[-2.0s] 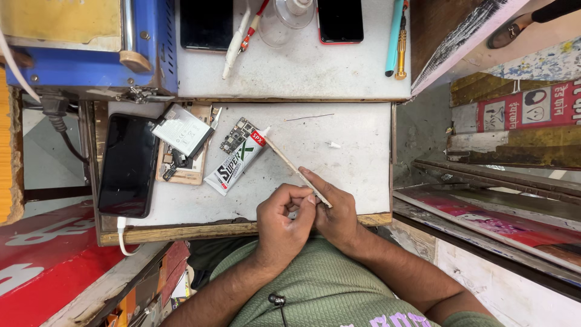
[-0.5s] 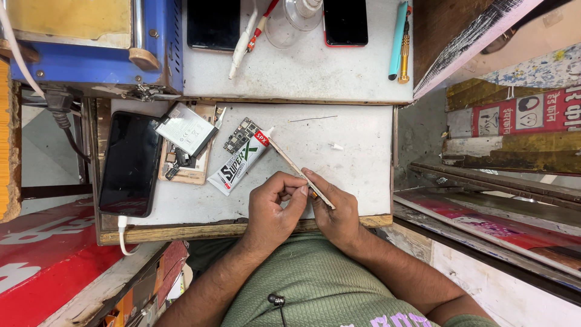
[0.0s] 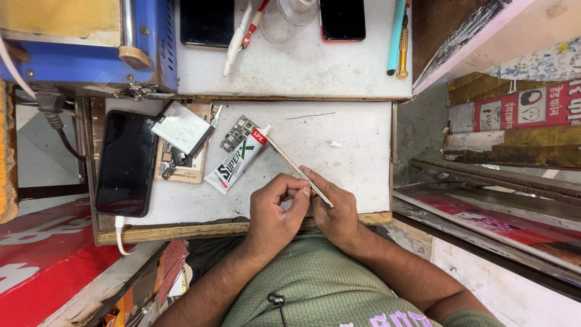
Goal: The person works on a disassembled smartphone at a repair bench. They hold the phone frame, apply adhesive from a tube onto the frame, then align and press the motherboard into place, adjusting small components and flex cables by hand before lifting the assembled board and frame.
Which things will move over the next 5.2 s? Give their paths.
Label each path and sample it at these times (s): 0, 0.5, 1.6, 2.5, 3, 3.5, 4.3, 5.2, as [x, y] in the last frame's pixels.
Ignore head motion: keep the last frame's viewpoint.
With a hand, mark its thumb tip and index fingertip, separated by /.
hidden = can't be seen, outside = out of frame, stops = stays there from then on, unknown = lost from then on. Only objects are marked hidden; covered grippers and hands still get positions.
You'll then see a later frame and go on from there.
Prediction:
gold phone frame: [298, 171] [297, 171] [297, 170] [301, 173] [308, 202] [300, 185] [302, 180] [305, 182]
Super X adhesive tube: [236, 162] [236, 162] [236, 162] [236, 162] [236, 162] [248, 157] [258, 204] [257, 201]
left hand: [306, 190]/[305, 186] [305, 194]/[306, 190] [309, 193]/[309, 188] [197, 161]/[191, 162] [156, 102]/[138, 109] [245, 179]/[229, 157] [251, 216]/[238, 200] [253, 211]/[239, 198]
right hand: [315, 192]/[308, 168] [313, 194]/[306, 167] [307, 193]/[303, 165] [312, 187]/[308, 173] [328, 202]/[324, 194] [325, 185]/[322, 177] [319, 182]/[321, 174] [317, 184]/[320, 177]

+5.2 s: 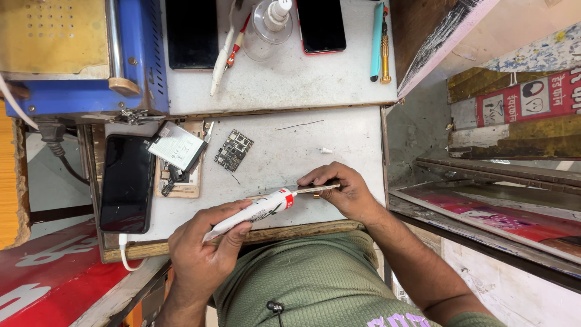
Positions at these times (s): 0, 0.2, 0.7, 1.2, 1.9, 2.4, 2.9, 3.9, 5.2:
gold phone frame: [303, 190] [313, 189] [322, 188] [326, 187] [307, 187] [325, 185] [302, 187] [328, 203] [302, 194]
Super X adhesive tube: [252, 213] [262, 210] [273, 207] [278, 206] [260, 211] [275, 205] [231, 204] [265, 79] [265, 79]
phone motherboard: [233, 150] [233, 150] [233, 150] [233, 150] [233, 150] [233, 150] [233, 150] [233, 150] [299, 180]
left hand: [250, 222]/[236, 210] [260, 220]/[246, 209] [269, 219]/[257, 206] [275, 218]/[263, 204] [255, 222]/[242, 207] [273, 215]/[260, 201] [220, 204]/[209, 193] [202, 180]/[202, 171] [294, 197]/[285, 169]
right hand: [316, 191]/[318, 183] [316, 191]/[318, 183] [315, 191]/[316, 184] [315, 190]/[316, 181] [316, 189]/[317, 182] [316, 189]/[317, 181] [314, 189]/[314, 182] [341, 179]/[340, 176] [316, 162]/[297, 142]

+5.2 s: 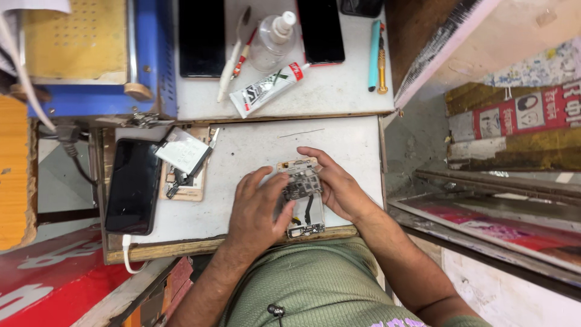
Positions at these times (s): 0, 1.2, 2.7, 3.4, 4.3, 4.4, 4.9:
left hand: [294, 203]/[286, 175] [288, 197]/[277, 179] [294, 200]/[290, 176] [290, 193]/[290, 171] [287, 198]/[273, 174] stops
right hand: [317, 169]/[298, 149] [319, 200]/[304, 146] [316, 198]/[299, 151] [322, 171]/[300, 153] [316, 176]/[298, 156] [317, 177]/[299, 157] [319, 181]/[300, 156]

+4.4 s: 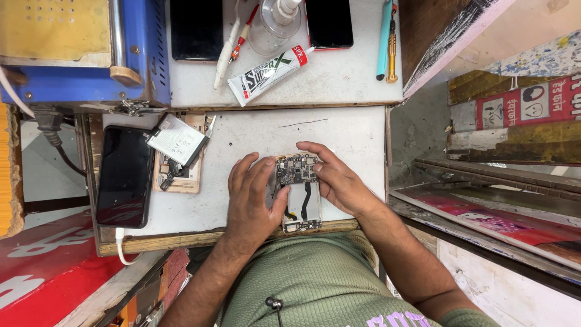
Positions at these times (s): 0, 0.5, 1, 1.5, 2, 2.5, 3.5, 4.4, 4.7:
gold phone frame: [300, 195] [301, 198] [299, 198] [299, 199] [299, 197] [323, 174] [282, 194] stops
phone motherboard: [296, 169] [295, 173] [295, 170] [296, 170] [297, 172] [225, 170] [267, 203] [269, 170] [269, 168]
left hand: [286, 190]/[271, 163] [287, 192]/[269, 163] [286, 191]/[269, 160] [288, 189]/[272, 163] [285, 186]/[284, 165] [220, 183]/[212, 174] [249, 206]/[262, 204] [210, 132]/[207, 113] [213, 138]/[206, 131]
right hand: [317, 168]/[299, 147] [319, 173]/[300, 146] [312, 187]/[299, 144] [312, 185]/[303, 142] [310, 186]/[302, 141] [335, 164]/[333, 118] [284, 178]/[270, 151] [286, 169]/[280, 135] [286, 166]/[280, 135]

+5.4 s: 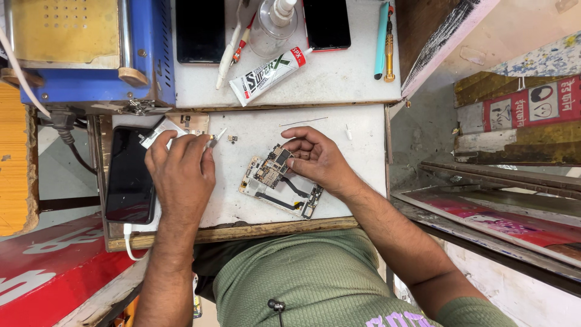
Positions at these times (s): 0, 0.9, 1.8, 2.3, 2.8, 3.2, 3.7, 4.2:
phone motherboard: [274, 166] [275, 165] [279, 162] [283, 162] [282, 158] [287, 159] [282, 154] [290, 155]
silver phone battery: [164, 132] [171, 143] stops
small black camera module: [233, 139] [233, 139] [228, 152] [226, 155] stops
small black camera module: [212, 142] [234, 166] [234, 166] [234, 166] [249, 172] [273, 174] [275, 169] [278, 169]
left hand: [211, 152]/[205, 138] [212, 152]/[211, 141] [224, 155]/[233, 152] [233, 163]/[222, 160] [248, 178]/[244, 171] [272, 180]/[268, 170] [276, 175]/[270, 166] [278, 175]/[272, 166]
right hand: [289, 161]/[284, 136] [291, 160]/[284, 136] [298, 162]/[294, 154] [299, 156]/[297, 137] [299, 152]/[298, 132] [298, 151]/[298, 128] [290, 165]/[282, 139] [287, 171]/[288, 147]

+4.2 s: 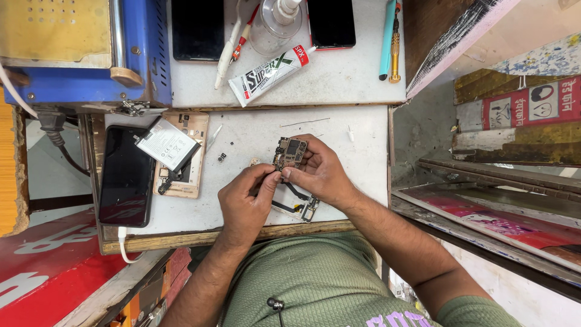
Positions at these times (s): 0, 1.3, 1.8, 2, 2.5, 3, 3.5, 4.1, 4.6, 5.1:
phone motherboard: [290, 154] [297, 162] [300, 163] [299, 162] [284, 159] [250, 184] [246, 182] [245, 188] [261, 175] [262, 175]
left hand: [277, 175]/[271, 166] [279, 180]/[277, 169] [282, 181]/[281, 171] [282, 181]/[280, 171] [258, 176]/[253, 158] [247, 181]/[243, 168] [233, 188]/[232, 175] [231, 194]/[235, 190] [249, 176]/[253, 174] [250, 175]/[252, 174]
right hand: [286, 171]/[287, 146] [290, 177]/[295, 158] [292, 177]/[296, 161] [293, 176]/[296, 157] [290, 169]/[280, 145] [289, 175]/[276, 174] [286, 164]/[282, 157] [275, 191]/[266, 180] [277, 213]/[267, 199] [283, 199]/[285, 193]

